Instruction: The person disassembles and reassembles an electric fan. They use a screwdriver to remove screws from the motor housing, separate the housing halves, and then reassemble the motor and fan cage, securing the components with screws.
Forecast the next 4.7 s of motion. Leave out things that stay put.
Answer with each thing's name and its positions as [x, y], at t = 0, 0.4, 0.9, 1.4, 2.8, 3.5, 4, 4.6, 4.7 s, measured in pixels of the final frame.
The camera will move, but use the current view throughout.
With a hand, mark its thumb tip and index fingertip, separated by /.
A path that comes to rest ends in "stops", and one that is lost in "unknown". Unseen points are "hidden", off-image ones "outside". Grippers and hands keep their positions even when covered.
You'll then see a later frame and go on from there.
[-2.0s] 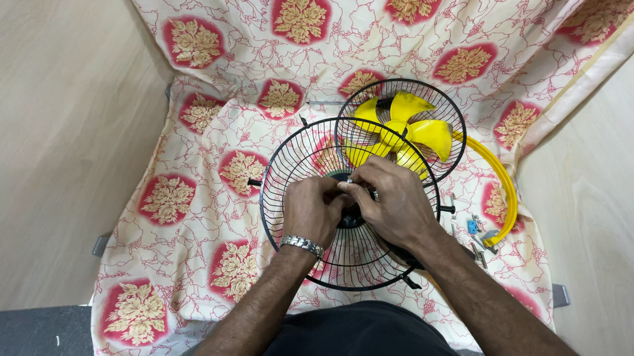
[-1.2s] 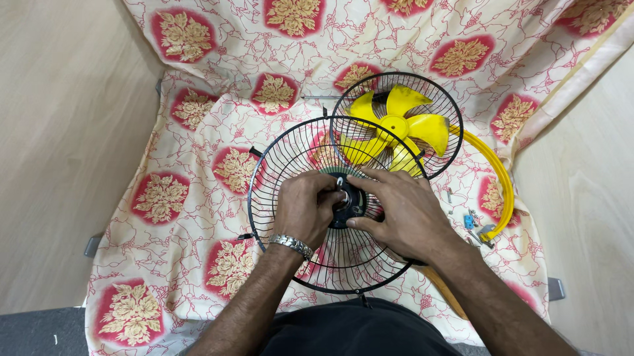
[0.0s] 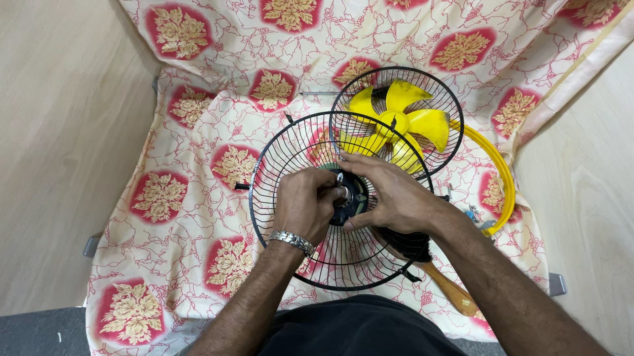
right hand: [348, 234]/[339, 161] [346, 211]/[351, 155] [493, 238]/[495, 225] [488, 229]/[494, 219] [491, 244]/[497, 236] [495, 244]/[498, 237] [481, 247]/[486, 238] [455, 222]/[459, 220] [458, 219]/[460, 218]

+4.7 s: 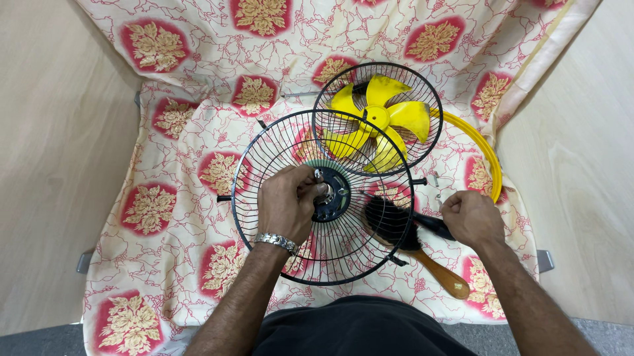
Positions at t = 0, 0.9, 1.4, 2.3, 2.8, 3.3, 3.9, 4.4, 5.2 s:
small metal screw: [439, 200] [441, 200] [436, 180] [323, 175] [323, 174] [322, 173] [320, 172] stops
right hand: [446, 208]/[448, 207] [440, 207]/[445, 202] [439, 187]/[441, 188] [331, 176]/[325, 170] [330, 173]/[330, 167] [317, 171]/[329, 167] [329, 174]/[323, 163] [334, 170]/[323, 164] [334, 179]/[325, 173]

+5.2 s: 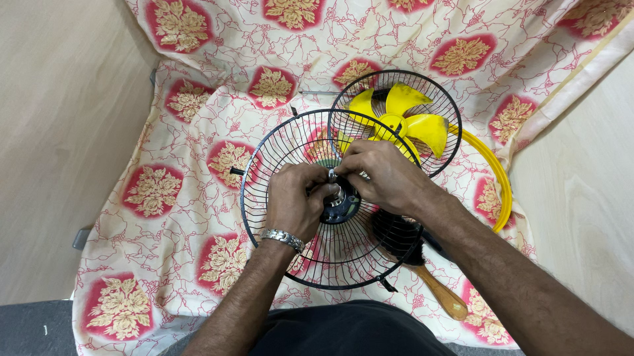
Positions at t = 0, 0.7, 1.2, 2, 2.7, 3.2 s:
right hand: [350, 179]/[341, 172] [342, 177]/[350, 172] [325, 169]/[340, 171] [340, 176]/[344, 171] [337, 176]/[344, 171] [427, 246]/[433, 226]

